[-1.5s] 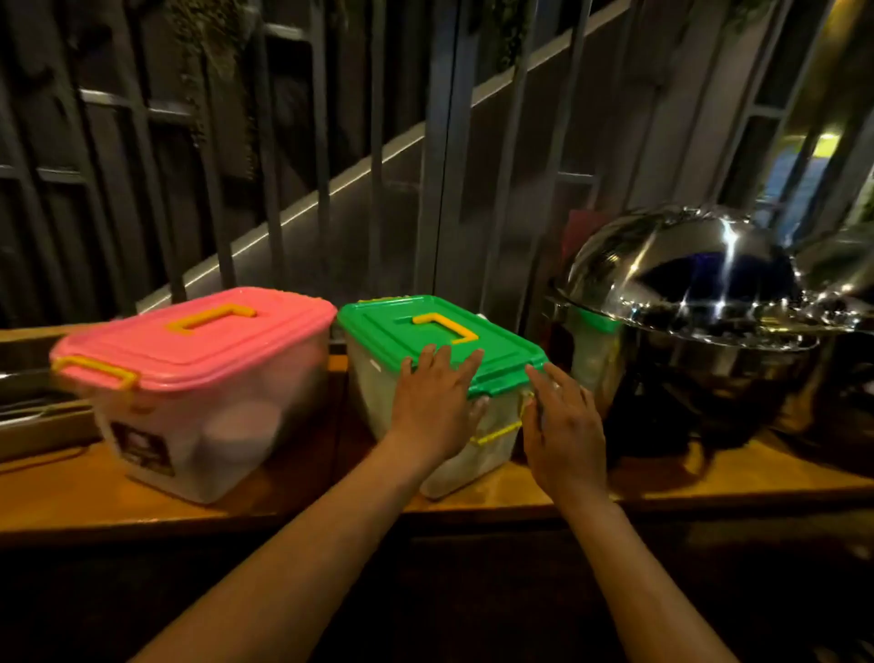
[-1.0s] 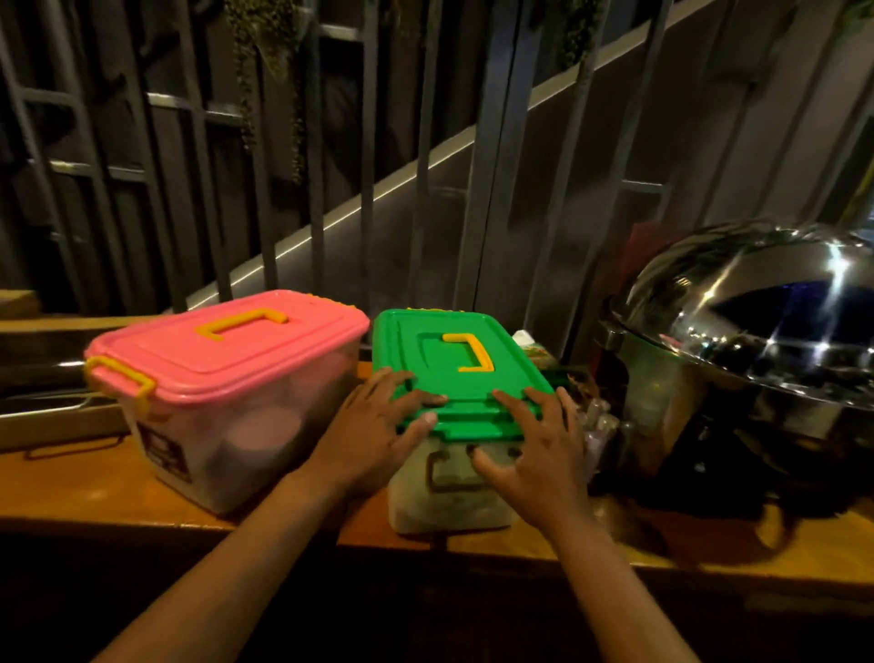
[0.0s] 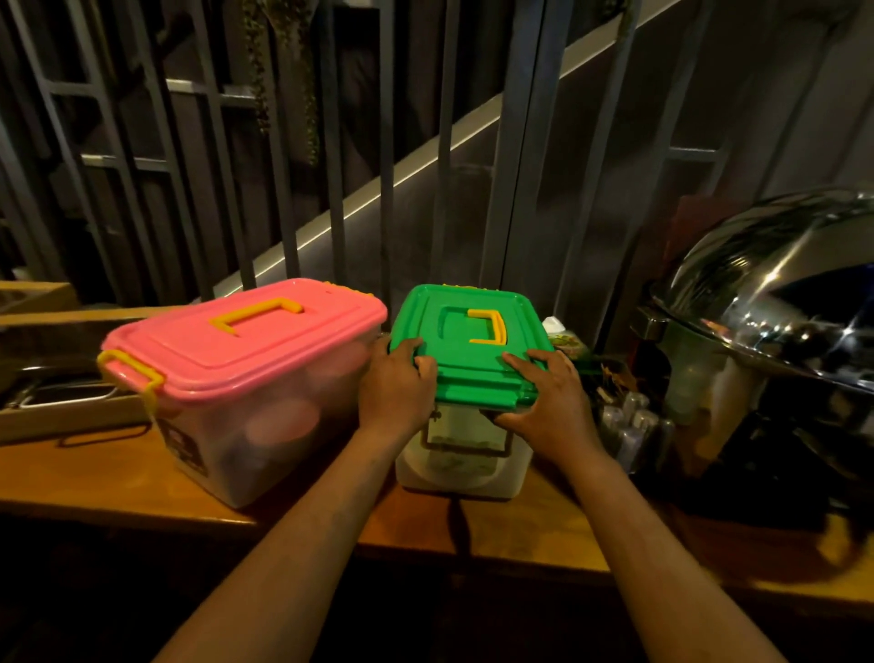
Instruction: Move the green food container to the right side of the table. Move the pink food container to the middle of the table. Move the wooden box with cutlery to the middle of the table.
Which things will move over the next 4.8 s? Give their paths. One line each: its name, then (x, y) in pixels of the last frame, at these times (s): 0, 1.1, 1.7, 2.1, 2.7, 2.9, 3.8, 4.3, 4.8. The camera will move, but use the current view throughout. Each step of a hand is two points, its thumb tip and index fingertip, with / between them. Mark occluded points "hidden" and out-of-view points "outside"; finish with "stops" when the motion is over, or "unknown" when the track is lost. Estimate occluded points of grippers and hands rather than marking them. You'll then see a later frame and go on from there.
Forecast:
clear container with pink lid: (250, 380) (264, 372) (268, 374) (305, 374) (320, 365) (311, 364) (295, 367) stops
wooden box with black chopsticks: (68, 379) (68, 379) (68, 379) (68, 379) (68, 379) (68, 379) (87, 360) (126, 376) (149, 392)
left hand: (420, 353)/(418, 343) (141, 369)/(155, 341) (143, 339)/(172, 327) (216, 387)/(233, 335) (254, 374)/(244, 332) (190, 399)/(188, 347) outside outside (17, 365)/(17, 364)
right hand: (491, 412)/(509, 351) (212, 417)/(228, 351) (177, 397)/(207, 354) (267, 403)/(301, 354) (299, 392)/(339, 345) (225, 406)/(245, 348) outside outside/(6, 365) (29, 429)/(74, 373)

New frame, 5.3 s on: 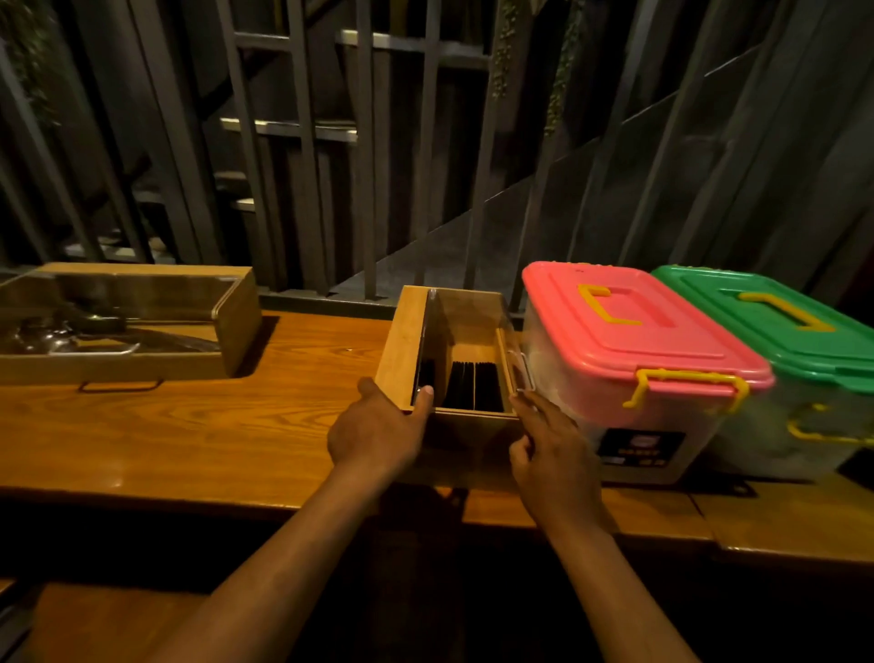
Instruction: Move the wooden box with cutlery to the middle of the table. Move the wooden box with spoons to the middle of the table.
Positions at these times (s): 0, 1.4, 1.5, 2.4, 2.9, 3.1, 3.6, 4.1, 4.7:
wooden box with black chopsticks: (455, 376) (388, 356) stops
wooden box with metal spoons: (123, 324) (123, 324) (123, 324) (142, 323) (102, 327) (119, 333) (136, 342) (239, 366) (318, 371)
left hand: (423, 385)/(368, 385) outside outside outside outside outside outside/(10, 324) (100, 353)/(124, 349) (195, 361)/(205, 354)
right hand: (521, 440)/(513, 393) (64, 372)/(68, 329) (72, 357)/(77, 316) (41, 364)/(56, 306) outside/(5, 311) outside/(21, 315) (13, 367)/(55, 325) (141, 404)/(182, 358) (248, 413)/(286, 366)

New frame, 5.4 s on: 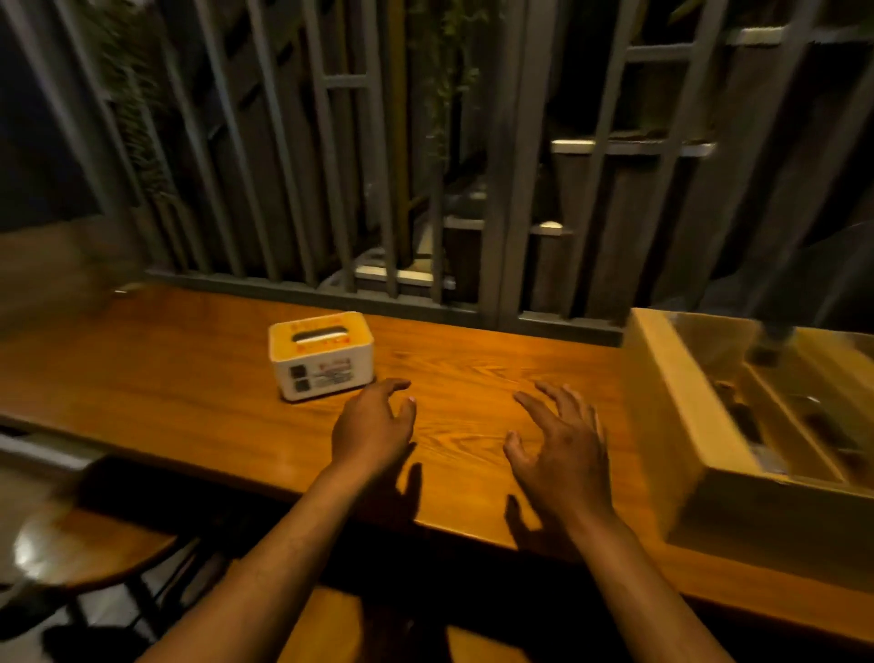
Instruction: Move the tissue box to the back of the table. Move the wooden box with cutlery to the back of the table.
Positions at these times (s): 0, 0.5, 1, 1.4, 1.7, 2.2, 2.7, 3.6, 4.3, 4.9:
wooden box with metal spoons: (737, 437) (737, 437) (737, 437) (737, 437) (737, 437) (737, 437) (737, 437) (737, 437) (737, 437) (716, 431)
white tissue box with orange top: (322, 355) (327, 352) (468, 407) (554, 429) (552, 423) (570, 385) (572, 338) (575, 326) (575, 319) (580, 325)
left hand: (412, 395)/(408, 378) (310, 377)/(308, 342) (433, 446)/(452, 397) (503, 433)/(518, 381) (513, 447)/(526, 405) (557, 429)/(569, 376) (566, 374)/(570, 329) (563, 359)/(571, 315) (567, 353)/(573, 304) (775, 476)/(757, 411)
right hand: (513, 433)/(515, 393) (380, 426)/(386, 391) (471, 440)/(477, 402) (574, 451)/(576, 415) (536, 464)/(563, 432) (592, 415)/(598, 394) (585, 370)/(592, 326) (586, 360)/(593, 314) (594, 336)/(601, 292) (811, 513)/(842, 426)

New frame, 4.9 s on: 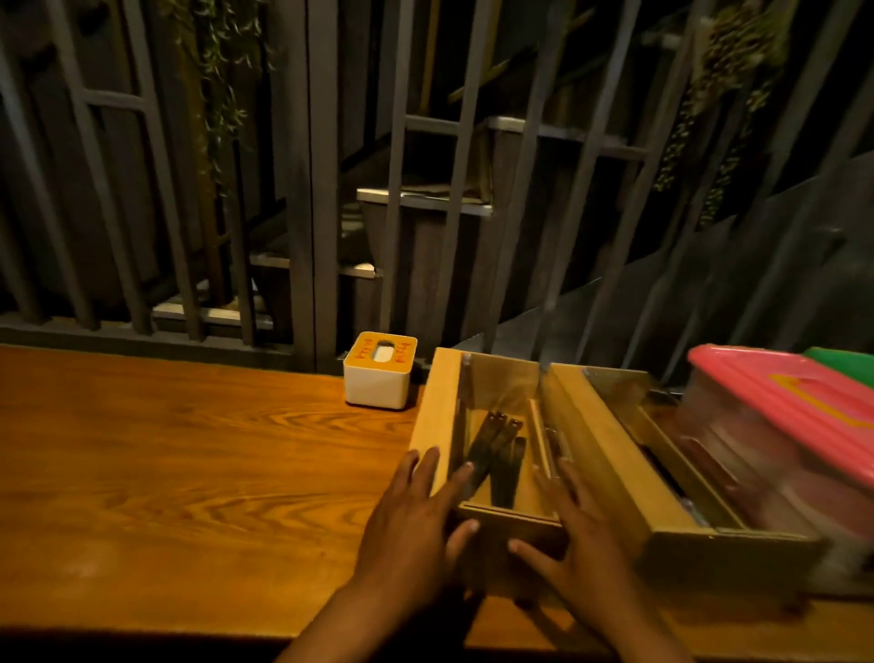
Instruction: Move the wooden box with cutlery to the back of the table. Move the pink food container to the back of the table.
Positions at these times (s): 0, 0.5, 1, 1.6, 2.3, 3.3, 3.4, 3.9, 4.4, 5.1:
clear container with pink lid: (789, 451) (789, 451) (789, 451) (789, 451) (789, 451) (789, 451) (789, 451) (789, 451) (789, 451) (753, 440)
wooden box with black chopsticks: (658, 478) (658, 478) (658, 478) (658, 478) (620, 471) (605, 425) (605, 423) (612, 420) (627, 426) (627, 426)
wooden box with metal spoons: (492, 462) (472, 426) (468, 407) (469, 401) (461, 406) stops
left hand: (482, 514)/(475, 451) (484, 468)/(473, 422) (473, 435)/(464, 396) (505, 444)/(498, 404) (720, 543)/(696, 490) (648, 464)/(608, 423) (643, 458)/(605, 419) (634, 453)/(603, 411) (854, 477)/(825, 434) outside
right hand: (509, 544)/(533, 459) (519, 483)/(528, 416) (505, 453)/(517, 393) (528, 450)/(531, 391) (751, 558)/(745, 488) (664, 480)/(659, 423) (660, 474)/(657, 418) (658, 468)/(650, 415) outside outside

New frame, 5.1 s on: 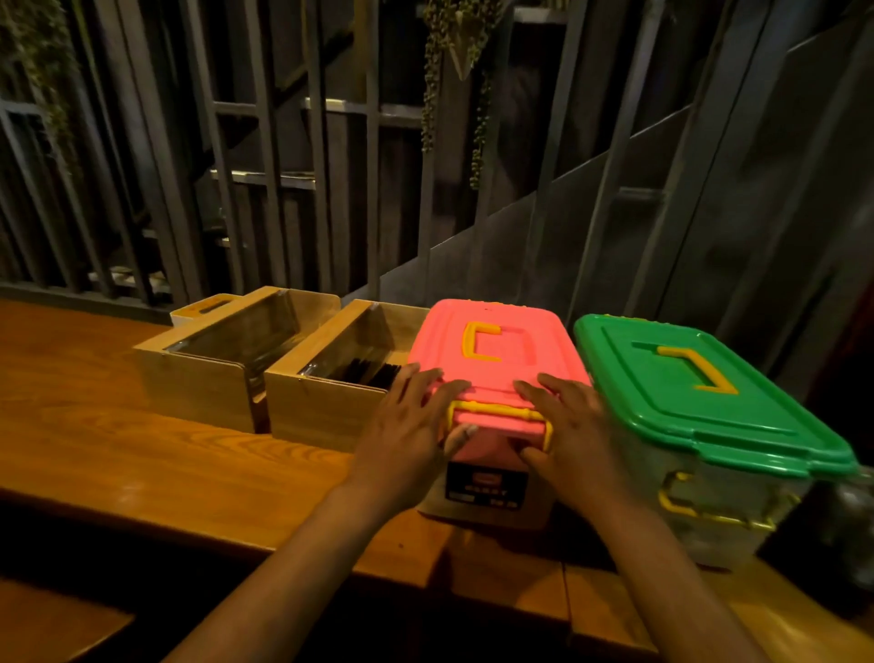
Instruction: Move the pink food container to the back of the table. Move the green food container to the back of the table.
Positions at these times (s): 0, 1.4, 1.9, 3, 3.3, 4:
clear container with green lid: (696, 424) (696, 424) (696, 424) (656, 403) (647, 390) (638, 382)
clear container with pink lid: (492, 399) (486, 357) stops
left hand: (473, 423)/(463, 383) (469, 363)/(461, 334) (543, 402)/(541, 374) (678, 431)/(657, 392) (659, 406)/(641, 373) (646, 400)/(628, 366)
right hand: (523, 459)/(518, 388) (503, 389)/(515, 331) (602, 403)/(607, 367) (714, 446)/(720, 385) (694, 426)/(699, 369) (689, 416)/(704, 361)

